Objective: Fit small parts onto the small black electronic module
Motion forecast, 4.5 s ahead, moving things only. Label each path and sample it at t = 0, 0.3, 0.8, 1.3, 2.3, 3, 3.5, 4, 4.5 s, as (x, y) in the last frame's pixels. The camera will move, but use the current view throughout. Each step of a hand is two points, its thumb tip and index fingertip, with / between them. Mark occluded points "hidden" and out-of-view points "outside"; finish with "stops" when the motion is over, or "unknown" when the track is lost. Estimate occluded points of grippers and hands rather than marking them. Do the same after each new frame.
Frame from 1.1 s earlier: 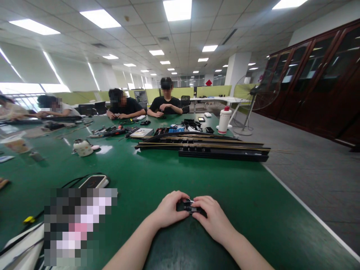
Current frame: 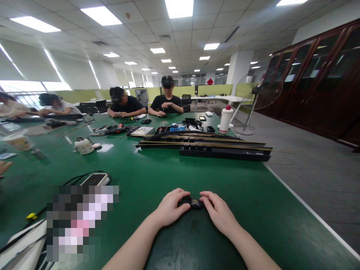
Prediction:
small metal clip: (195, 202) (195, 201) (195, 200) (195, 201) (195, 202) (194, 203) (196, 204) (199, 199) (202, 195)
right hand: (204, 197)/(199, 195) (205, 197)/(199, 195) (204, 197)/(199, 195) (204, 197)/(199, 196) (204, 198)/(199, 196) (197, 210)/(195, 203) (198, 210)/(196, 206) (201, 203)/(200, 199) (203, 199)/(203, 195)

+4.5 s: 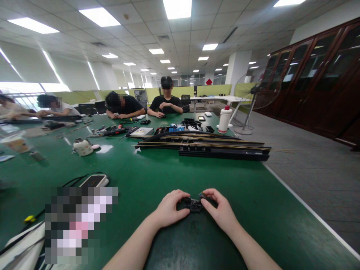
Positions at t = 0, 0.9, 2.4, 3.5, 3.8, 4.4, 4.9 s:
small metal clip: (201, 196) (204, 192) (207, 191) (193, 203) (193, 205) (193, 204) (194, 202)
right hand: (202, 199)/(202, 196) (204, 196)/(205, 191) (207, 192)/(207, 188) (196, 208)/(192, 202) (196, 211)/(191, 206) (197, 211)/(192, 206) (199, 211)/(194, 198)

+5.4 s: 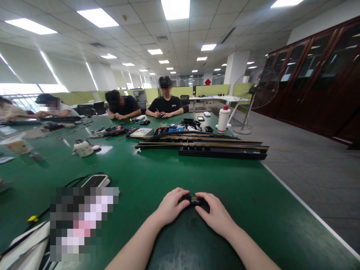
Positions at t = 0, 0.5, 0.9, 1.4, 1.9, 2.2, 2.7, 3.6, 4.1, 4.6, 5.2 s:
small metal clip: (194, 199) (193, 202) (191, 204) (187, 208) (188, 204) (188, 207) (187, 205) (195, 195) (205, 189) (208, 187) (201, 190)
small black electronic module: (192, 200) (191, 203) (190, 205) (185, 209) (186, 207) (185, 208) (184, 206) (185, 204) stops
left hand: (188, 201)/(191, 193) (187, 206)/(190, 194) (188, 210)/(188, 200) (182, 216)/(184, 201) (182, 211)/(184, 202) (183, 212)/(185, 200) stops
right hand: (198, 207)/(195, 196) (197, 209)/(194, 198) (196, 210)/(193, 200) (193, 215)/(189, 205) (191, 212)/(188, 202) (190, 213)/(185, 205) (190, 211)/(186, 205) (195, 199)/(195, 193) (204, 191)/(207, 186) (210, 189)/(211, 185) (202, 193)/(203, 187)

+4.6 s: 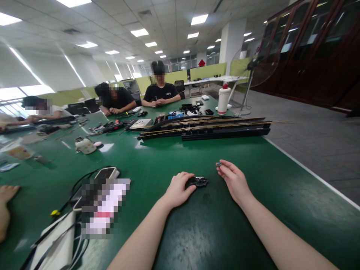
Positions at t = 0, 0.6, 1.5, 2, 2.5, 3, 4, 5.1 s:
small metal clip: (218, 164) (211, 167) (201, 183) (201, 182) (201, 182) (200, 182) (199, 180) (201, 184)
right hand: (220, 165)/(220, 162) (212, 169)/(213, 165) (203, 187)/(198, 183) (205, 190)/(199, 176) (205, 188)/(199, 178) (205, 188)/(199, 179) (204, 188)/(200, 178) (202, 189)/(198, 183)

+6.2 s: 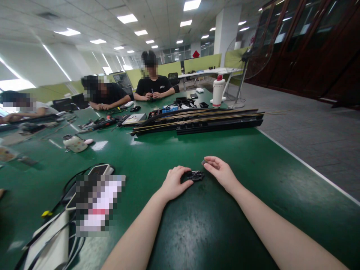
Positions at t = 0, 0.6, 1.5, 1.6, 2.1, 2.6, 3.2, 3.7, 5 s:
small metal clip: (203, 163) (208, 158) (211, 156) (211, 156) (211, 157) (207, 158) (197, 170) (195, 176) (196, 174)
right hand: (203, 165)/(204, 160) (210, 159)/(208, 155) (212, 156)/(211, 154) (212, 156)/(211, 155) (212, 156)/(211, 155) (208, 159)/(208, 156) (198, 172)/(196, 166) (196, 180)/(192, 174) (207, 162)/(204, 160)

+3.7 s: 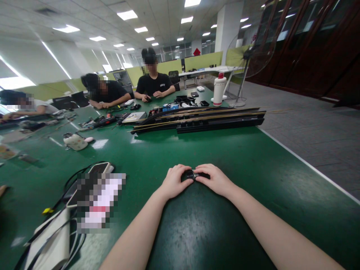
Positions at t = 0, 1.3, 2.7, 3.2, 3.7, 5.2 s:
small metal clip: (195, 174) (197, 173) (197, 173) (197, 173) (196, 174) (199, 167)
right hand: (197, 178)/(193, 172) (207, 160)/(205, 159) (207, 161)/(204, 160) (203, 167)/(199, 164) (197, 180)/(193, 174) (200, 169)/(199, 164)

